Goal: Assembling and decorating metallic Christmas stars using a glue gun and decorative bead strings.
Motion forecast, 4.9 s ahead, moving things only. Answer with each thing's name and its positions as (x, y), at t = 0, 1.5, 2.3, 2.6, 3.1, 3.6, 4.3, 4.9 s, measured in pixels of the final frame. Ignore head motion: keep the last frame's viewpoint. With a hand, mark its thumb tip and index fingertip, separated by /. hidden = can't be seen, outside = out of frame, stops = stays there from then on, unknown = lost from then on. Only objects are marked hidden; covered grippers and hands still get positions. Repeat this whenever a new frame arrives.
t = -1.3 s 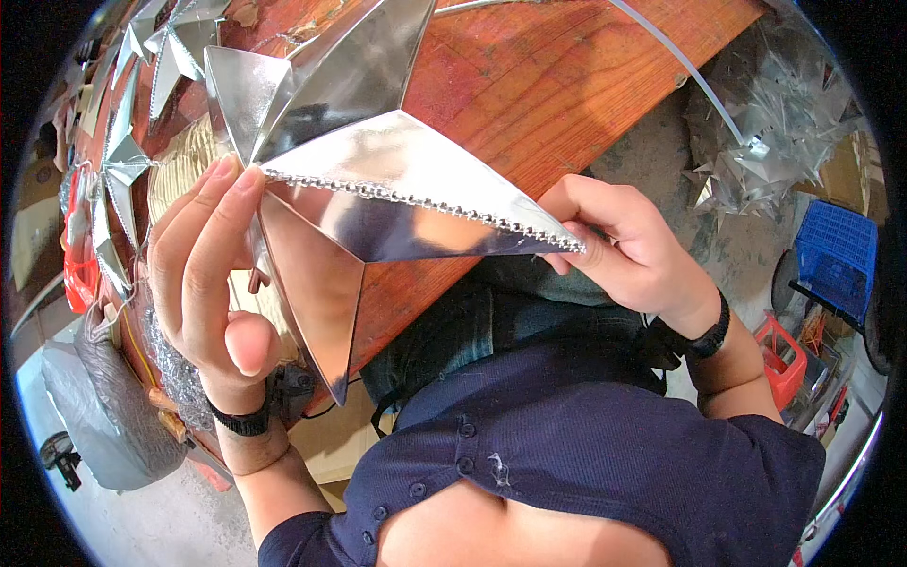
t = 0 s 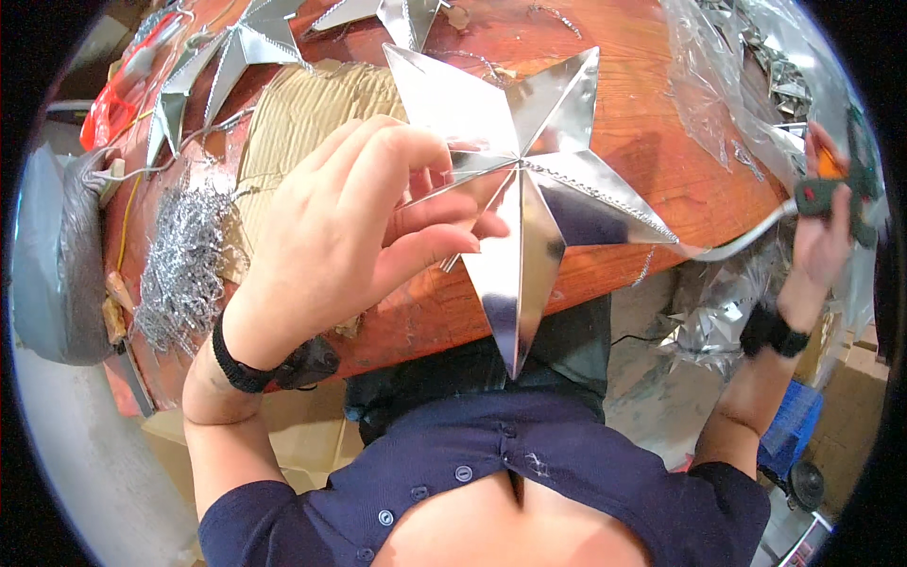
large silver metallic star: (519, 167) (538, 178) (540, 166) (543, 164) (530, 162) (537, 156) (509, 143) (506, 144)
green hot glue gun: (848, 187) (684, 273) (655, 342) (657, 348) (647, 387) (699, 366) (706, 420) (707, 419)
left hand: (457, 240)/(434, 159) (365, 108)/(377, 102) (362, 96)/(380, 104) (368, 96)/(376, 113) (351, 78)/(376, 96) (414, 232)/(457, 128) (409, 213)/(401, 129) (406, 215)/(397, 130)
right hand: (841, 182)/(828, 142) (681, 304)/(675, 248) (640, 442)/(666, 327) (626, 435)/(658, 336) (638, 469)/(664, 358) (675, 459)/(683, 335) (670, 432)/(704, 375) (667, 438)/(709, 381)

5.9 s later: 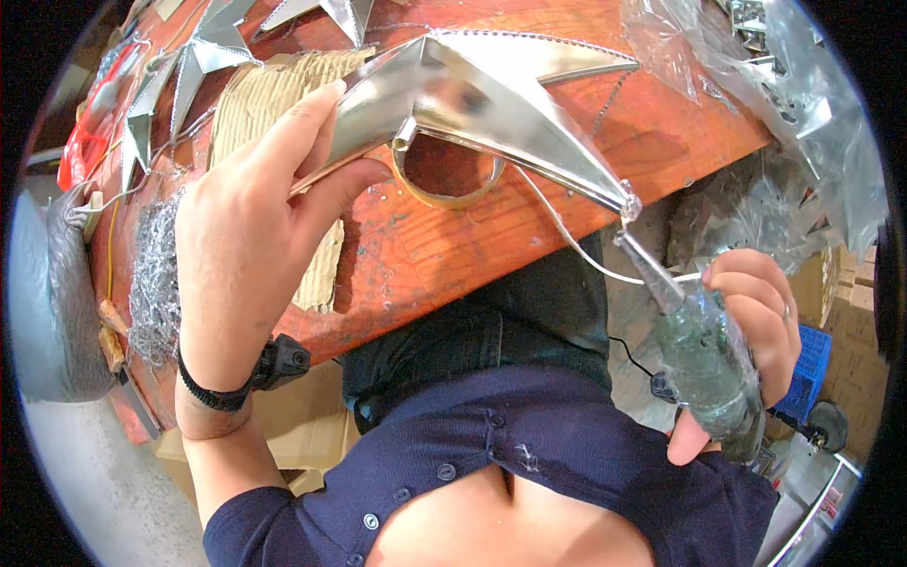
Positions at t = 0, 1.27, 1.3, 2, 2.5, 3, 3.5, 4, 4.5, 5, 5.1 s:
large silver metallic star: (445, 88) (447, 87) (447, 87) (446, 88) (461, 91) (453, 108) (463, 92) stops
green hot glue gun: (706, 361) (702, 344) (704, 348) (709, 336) (803, 233) (657, 85) (644, 79) stops
silver bead string: hidden hidden hidden hidden hidden hidden hidden (118, 196) hidden (766, 330) (778, 323)
left hand: (355, 175)/(335, 100) (351, 173)/(330, 98) (351, 173)/(330, 98) (351, 176)/(331, 102) (378, 193)/(352, 112) (403, 219)/(342, 133) (200, 199)/(187, 194) (100, 169)/(99, 161) unknown
right hand: (663, 402)/(719, 313) (653, 451)/(723, 291) (652, 461)/(723, 293) (648, 439)/(733, 287) (776, 321)/(756, 222) (693, 106)/(670, 67) (734, 113)/(703, 60) (794, 161)/(780, 115) unknown

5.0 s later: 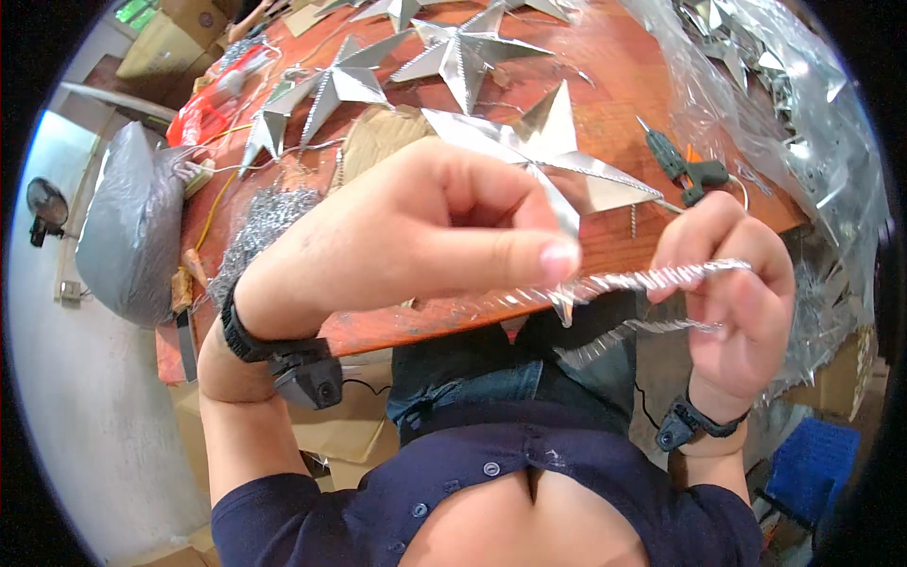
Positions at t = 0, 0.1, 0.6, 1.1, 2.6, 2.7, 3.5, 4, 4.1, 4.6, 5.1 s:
silver bead string: (680, 274) (729, 307) (711, 247) (701, 262) (566, 233) (568, 234) (583, 206) (572, 216) (572, 214) (569, 226) (569, 217)
left hand: (593, 265)/(546, 274) (550, 310)/(519, 303) (680, 268)/(667, 251) (613, 211)/(580, 259) (511, 206)/(525, 197) (510, 208)/(525, 198) (539, 170)/(538, 161) (515, 167)/(515, 162) (512, 163)/(511, 162) (465, 113)/(477, 127) (504, 277)/(524, 183)
right hand: (747, 266)/(717, 308) (775, 289)/(738, 327) (723, 255)/(735, 283) (736, 226)/(719, 258) (621, 227)/(600, 211) (621, 226)/(599, 211) (640, 275)/(612, 234) (634, 287)/(597, 244) (629, 286)/(594, 241) (628, 286)/(599, 231) (630, 282)/(598, 232)

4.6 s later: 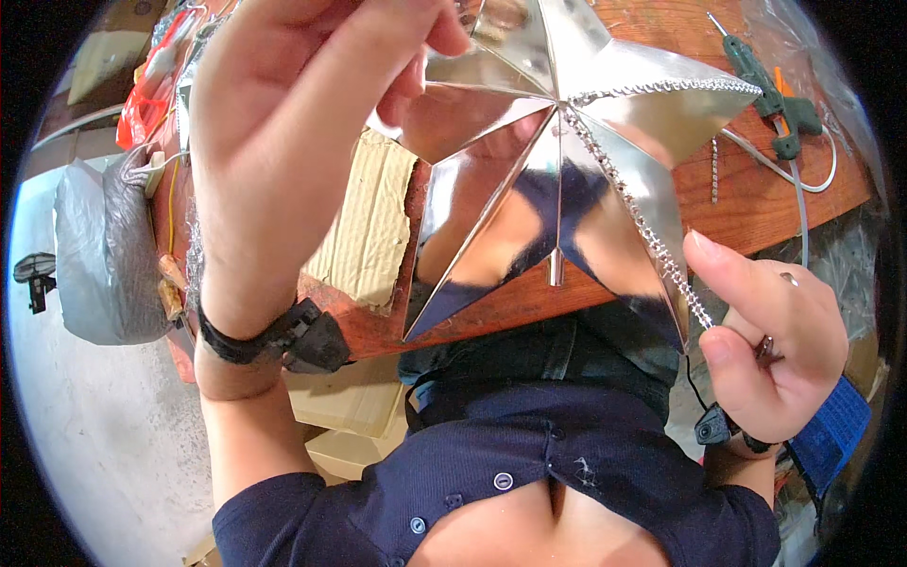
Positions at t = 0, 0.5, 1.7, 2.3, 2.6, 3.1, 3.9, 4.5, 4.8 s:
large silver metallic star: (561, 113) (568, 107) (574, 112) (585, 120) (570, 119) (582, 118) stops
silver bead string: (635, 213) (643, 213) (663, 199) (663, 198) (653, 197) (669, 199) stops
left hand: (392, 5)/(437, 25) (510, 361)/(550, 131) (568, 247)/(572, 128) (579, 256)/(559, 114) (566, 248)/(548, 101) (571, 257)/(555, 104) (569, 227)/(560, 110) stops
right hand: (717, 337)/(694, 244) (720, 331)/(689, 242) (751, 300)/(737, 237) (743, 303)/(718, 241) (741, 302)/(715, 245) (745, 296)/(722, 247) (742, 294)/(713, 255) (736, 305)/(705, 239) (740, 294)/(707, 230)

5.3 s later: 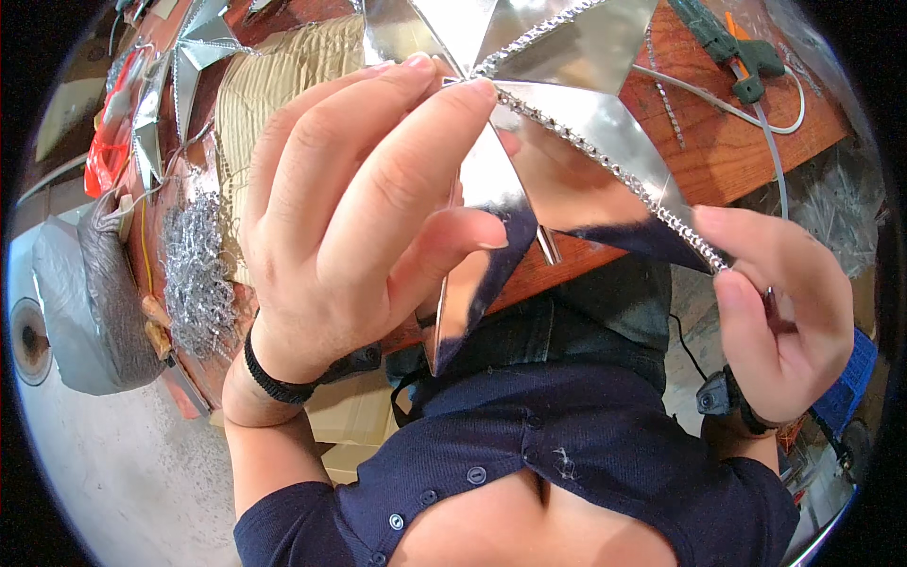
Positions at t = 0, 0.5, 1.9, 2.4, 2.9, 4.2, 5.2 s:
large silver metallic star: (503, 94) (456, 106) (431, 112) (473, 116) (475, 112) (475, 94) (492, 110)
silver bead string: (616, 170) (594, 182) (551, 178) (580, 185) (585, 183) (598, 182) (578, 220)
left hand: (483, 193)/(461, 89) (476, 194)/(442, 91) (474, 197)/(427, 86) (478, 199)/(430, 88) (472, 190)/(424, 80) (466, 191)/(450, 91) (481, 198)/(445, 114)
right hand: (738, 273)/(713, 214) (727, 299)/(742, 249) (687, 268)/(694, 243) (689, 255)/(689, 224) (709, 286)/(714, 289) unknown

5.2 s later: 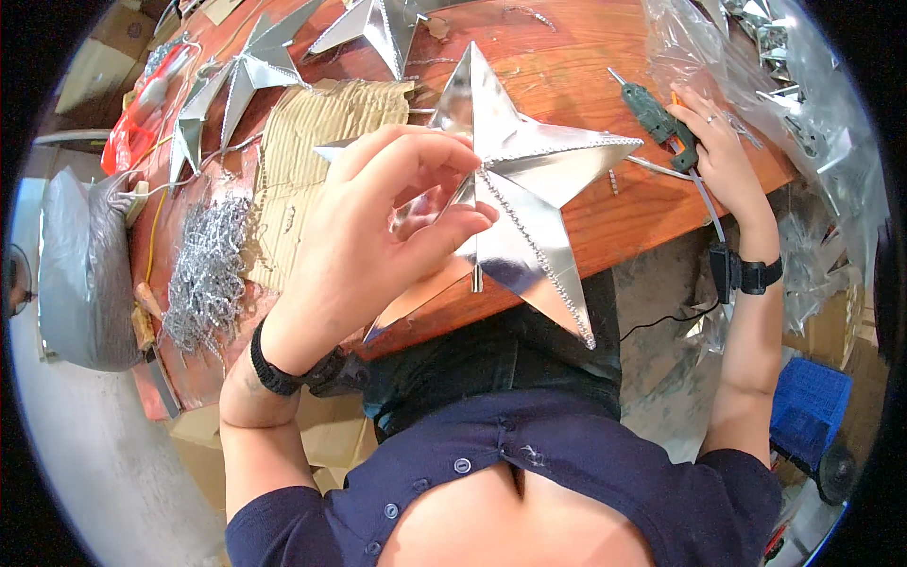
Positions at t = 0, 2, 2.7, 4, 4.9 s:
green hot glue gun: (660, 125) hidden (276, 27) (347, 83) hidden
silver bead string: (539, 252) (537, 251) (487, 235) stops
left hand: (476, 217)/(462, 163) (302, 156)/(278, 142) (278, 212)/(240, 170) unknown

